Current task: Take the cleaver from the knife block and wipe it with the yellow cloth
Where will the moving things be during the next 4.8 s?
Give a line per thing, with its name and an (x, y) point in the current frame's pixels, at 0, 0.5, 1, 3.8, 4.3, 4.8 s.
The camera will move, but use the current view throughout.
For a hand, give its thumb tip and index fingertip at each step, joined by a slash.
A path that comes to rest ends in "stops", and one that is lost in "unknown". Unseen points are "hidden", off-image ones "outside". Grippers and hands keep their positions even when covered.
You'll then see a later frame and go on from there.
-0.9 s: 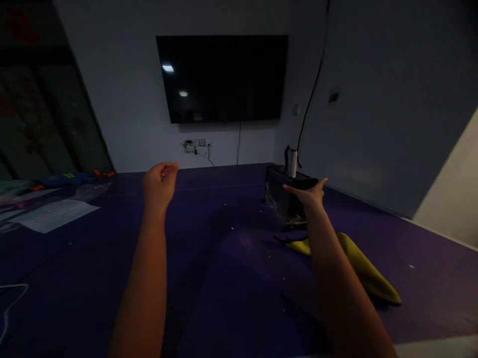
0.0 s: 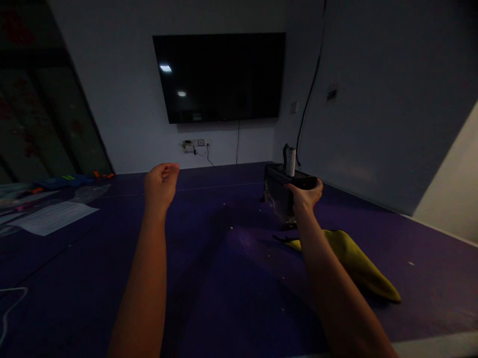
black and steel knife block: (285, 196) (269, 186) (222, 206) (169, 208) stops
steel cleaver with patterned handle: (291, 168) (278, 157) (243, 164) (180, 169) (180, 164) (174, 149)
yellow cloth: (350, 261) (350, 261) (350, 261) (245, 264) (252, 281) (251, 279)
left hand: (178, 165)/(179, 168) (184, 166)/(183, 168) (185, 172)/(191, 170) (170, 167)/(170, 168) (186, 166)/(183, 167) (176, 117)/(174, 118)
right hand: (287, 186)/(314, 177) (278, 175)/(298, 166) (250, 188)/(248, 176) (250, 217)/(247, 219) (242, 236)/(238, 245) (248, 229)/(239, 242)

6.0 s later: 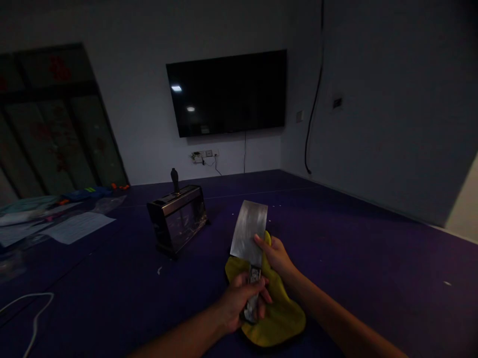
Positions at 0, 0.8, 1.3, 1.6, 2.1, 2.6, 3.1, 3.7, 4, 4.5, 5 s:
steel cleaver with patterned handle: (250, 247) (236, 240) (231, 242) (227, 235) (233, 237) (237, 242) (243, 243) (242, 243) (241, 242) (239, 243) (237, 238)
yellow cloth: (275, 300) (263, 262) (264, 263) (263, 251) (261, 254) (259, 263) (266, 259) (264, 260) (263, 260) (261, 263) (261, 255)
left hand: (261, 275)/(261, 280) (253, 275)/(250, 263) (253, 274)/(249, 267) (247, 266)/(241, 261) (248, 271)/(243, 267) (252, 275)/(245, 269) (255, 281)/(248, 273) (254, 280)/(248, 273) (252, 280)/(247, 273) stops
right hand: (256, 236)/(254, 241) (263, 243)/(250, 233) (255, 257)/(241, 246) (252, 260)/(234, 249) (257, 263)/(236, 259) (265, 256)/(240, 246) (274, 243)/(254, 225) (272, 247)/(252, 229) (270, 249)/(251, 231) (267, 254)/(245, 238) (255, 266)/(235, 256)

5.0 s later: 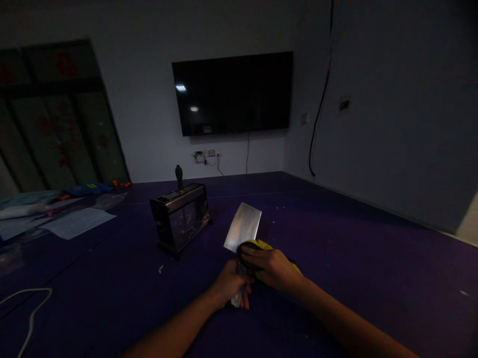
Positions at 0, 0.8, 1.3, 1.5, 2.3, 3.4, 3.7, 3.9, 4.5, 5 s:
steel cleaver with patterned handle: (241, 239) (249, 246) (251, 248) (250, 248) (248, 236) (250, 246) (250, 234) (250, 235) (255, 248) (253, 248)
yellow cloth: (267, 258) (274, 262) (278, 260) (275, 261) (269, 263) (273, 267) (277, 264) (280, 261) (283, 259) (286, 254)
left hand: (254, 281)/(252, 273) (259, 288)/(254, 277) (259, 291)/(254, 279) (260, 290)/(254, 278) (259, 287)/(254, 276) (260, 289)/(253, 278) (259, 289)/(255, 279) (259, 288)/(252, 291) (260, 295)/(255, 283) (257, 293)/(255, 280)
right hand: (260, 269)/(239, 258) (282, 242)/(263, 224) (287, 240)/(269, 221) (284, 243)/(265, 226) (263, 263)/(241, 254) (275, 245)/(253, 232) (260, 255)/(243, 247) (250, 267)/(239, 256) (287, 236)/(267, 222) (271, 245)/(252, 235)

